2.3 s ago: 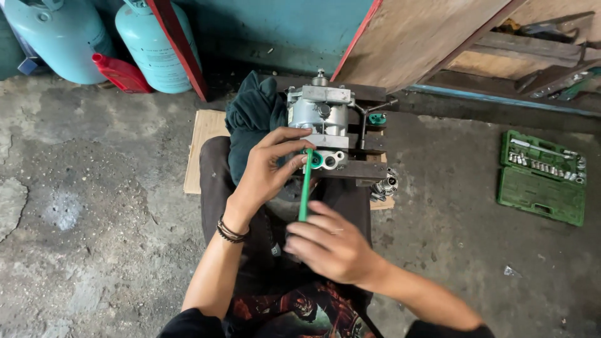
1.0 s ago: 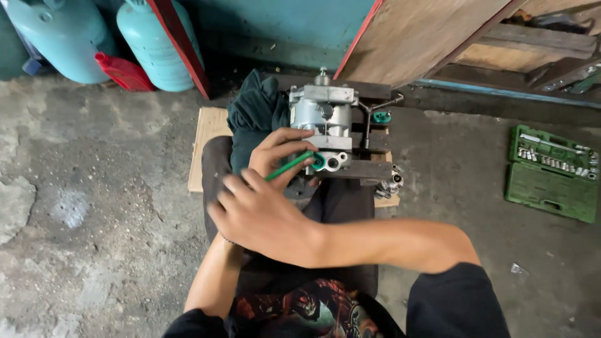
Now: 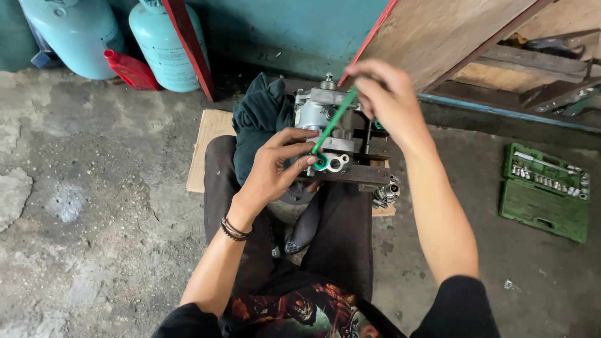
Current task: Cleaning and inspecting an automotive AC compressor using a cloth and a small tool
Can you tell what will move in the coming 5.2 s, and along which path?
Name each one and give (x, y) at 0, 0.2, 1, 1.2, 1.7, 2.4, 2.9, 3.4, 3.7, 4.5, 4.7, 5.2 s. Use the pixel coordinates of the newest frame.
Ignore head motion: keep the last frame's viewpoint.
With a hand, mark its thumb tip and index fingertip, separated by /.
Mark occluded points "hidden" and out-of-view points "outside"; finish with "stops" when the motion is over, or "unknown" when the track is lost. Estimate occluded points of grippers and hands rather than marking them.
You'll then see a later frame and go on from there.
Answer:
green hex key: (335, 119) (307, 115) (327, 191) (345, 181) (342, 124) (302, 161) (340, 174) (342, 119) (314, 107) (302, 186) (311, 199) (341, 183)
left hand: (315, 159)/(320, 148) (312, 162)/(316, 150) (316, 153)/(321, 146) (317, 154)/(321, 146) (320, 160)/(322, 147) (321, 159)/(319, 149) (323, 150)/(318, 145) (329, 151)/(312, 145) (330, 153)/(310, 137) (320, 155)/(321, 150) (324, 156)/(321, 149) (325, 153)/(329, 144)
right hand: (359, 82)/(345, 71) (295, 77)/(285, 56) (329, 239)/(324, 235) (373, 214)/(367, 207) (363, 86)/(355, 76) (254, 190)/(251, 195) (353, 206)/(348, 201) (363, 100)/(364, 82) (311, 81)/(314, 50) (280, 222)/(270, 221) (302, 229)/(293, 231) (356, 217)/(350, 209)

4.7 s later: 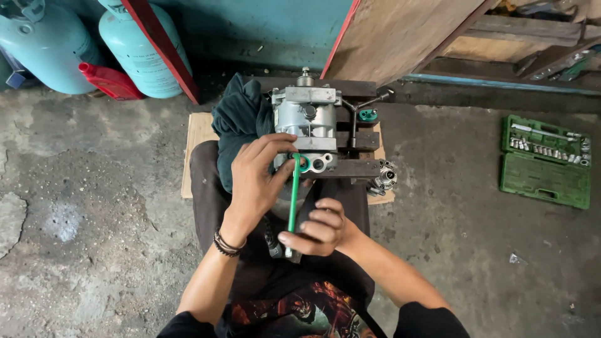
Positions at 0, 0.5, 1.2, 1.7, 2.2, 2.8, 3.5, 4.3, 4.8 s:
green hex key: (294, 202) (325, 181) (350, 137) (370, 160) (354, 165) (350, 169) (349, 168) (340, 143) (338, 135)
left hand: (301, 157)/(297, 150) (301, 155)/(304, 145) (304, 151)/(295, 146) (302, 155)/(301, 149) (306, 150)/(295, 146) (317, 159)/(296, 143) (298, 150)/(285, 150) (302, 158)/(296, 148) (295, 158)/(298, 149)
right hand: (287, 233)/(279, 236) (343, 216)/(337, 207) (394, 130)/(383, 131) (409, 155)/(401, 155) (392, 157)/(384, 159) (387, 161)/(380, 162) (385, 160)/(377, 161) (379, 143)/(370, 143) (375, 122)/(365, 126)

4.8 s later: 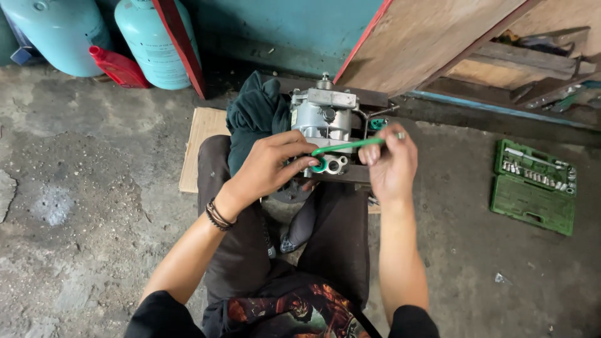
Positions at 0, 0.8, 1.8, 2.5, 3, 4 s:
green hex key: (355, 144) (286, 158) (322, 109) (313, 108) (386, 136) (358, 220)
green port cap with bolt: (317, 165) (317, 165) (317, 165) (317, 165) (316, 163) (300, 134)
left hand: (316, 162)/(318, 154) (313, 162)/(311, 152) (320, 161)/(314, 151) (324, 161)/(313, 148) (330, 160)/(323, 147) (315, 147)/(312, 131)
right hand: (392, 135)/(381, 138) (241, 175)/(239, 170) (336, 82)/(328, 71) (327, 74)/(310, 53) (394, 101)/(384, 81) (362, 197)/(357, 183)

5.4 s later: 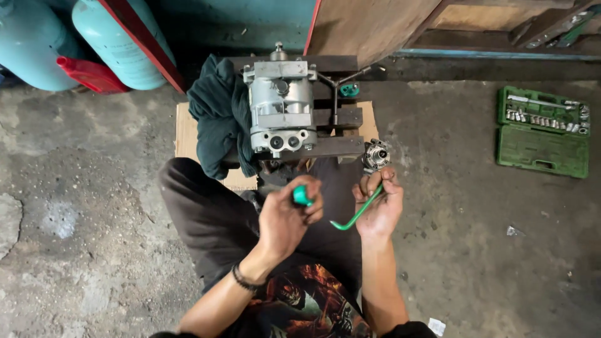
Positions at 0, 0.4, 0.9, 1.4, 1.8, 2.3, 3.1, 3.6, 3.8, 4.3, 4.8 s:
green hex key: (363, 207) (367, 217) (371, 188) (378, 173) (373, 124) (361, 114) (367, 118) (388, 136) (375, 137) (328, 136) (319, 162)
green port cap with bolt: (301, 195) (325, 182) (346, 168) (351, 157) (356, 120) (345, 117) stops
left hand: (286, 187)/(309, 188) (324, 166)/(333, 176) (343, 153)/(355, 167) (351, 140)/(364, 150) (340, 175)/(350, 175) (322, 186)/(331, 186) (315, 187)/(325, 188) (315, 198)/(321, 200) (317, 204)/(319, 208) (304, 211)/(302, 221) (270, 171)/(266, 150)
right hand: (388, 180)/(388, 177) (371, 193)/(373, 189) (343, 181)/(352, 174) (354, 171)/(356, 162) (359, 134)/(361, 126) (351, 128)/(355, 120) (351, 130)/(354, 126) (371, 107)/(368, 115) (377, 103)/(365, 118) (343, 157)/(335, 149) (315, 170)/(321, 153)

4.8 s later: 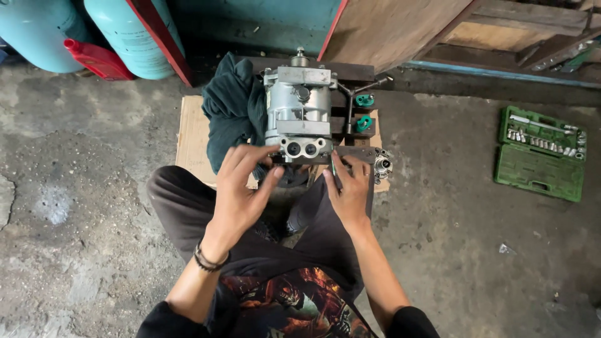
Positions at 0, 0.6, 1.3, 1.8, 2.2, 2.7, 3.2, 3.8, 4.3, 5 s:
small dark rubber plug: (294, 148) (294, 148) hidden hidden hidden (312, 181) (304, 202) hidden hidden hidden
left hand: (285, 169)/(283, 148) (311, 166)/(265, 114) (308, 153)/(276, 105) (286, 140)/(274, 102) (292, 149)/(269, 108) (304, 189)/(278, 134) (303, 206)/(304, 188) (257, 171)/(264, 168) (279, 166)/(263, 153) (278, 157)/(262, 150)
right hand: (323, 171)/(331, 155) (294, 160)/(299, 142) (295, 146)/(304, 140) (285, 161)/(291, 160) (291, 159)/(280, 150) (315, 178)/(311, 174) (316, 201)/(311, 197) (299, 185)/(301, 161) (301, 176)/(300, 154) (298, 168)/(303, 161)

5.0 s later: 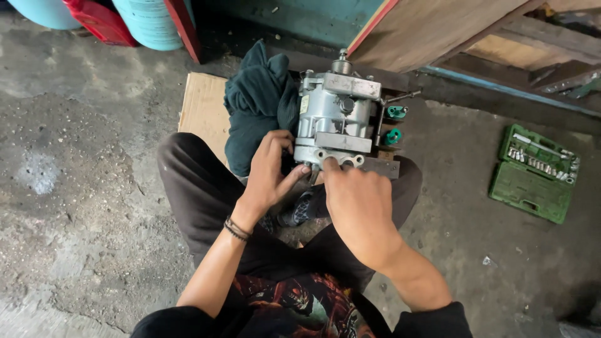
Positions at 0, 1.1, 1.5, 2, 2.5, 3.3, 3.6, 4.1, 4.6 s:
left hand: (309, 163)/(292, 153) (308, 163)/(291, 150) (305, 165)/(288, 150) (248, 156)/(229, 157) (242, 159)/(221, 161) (293, 144)/(277, 128) (303, 156)/(285, 128) (306, 165)/(282, 127) (307, 168)/(284, 128)
right hand: (327, 176)/(332, 168) (372, 164)/(353, 156) (390, 168)/(383, 170) (334, 202)/(330, 198) (290, 187)/(283, 196) (291, 186)/(318, 167) (305, 172)/(313, 172) (321, 189)/(327, 202) (302, 171)/(314, 156)

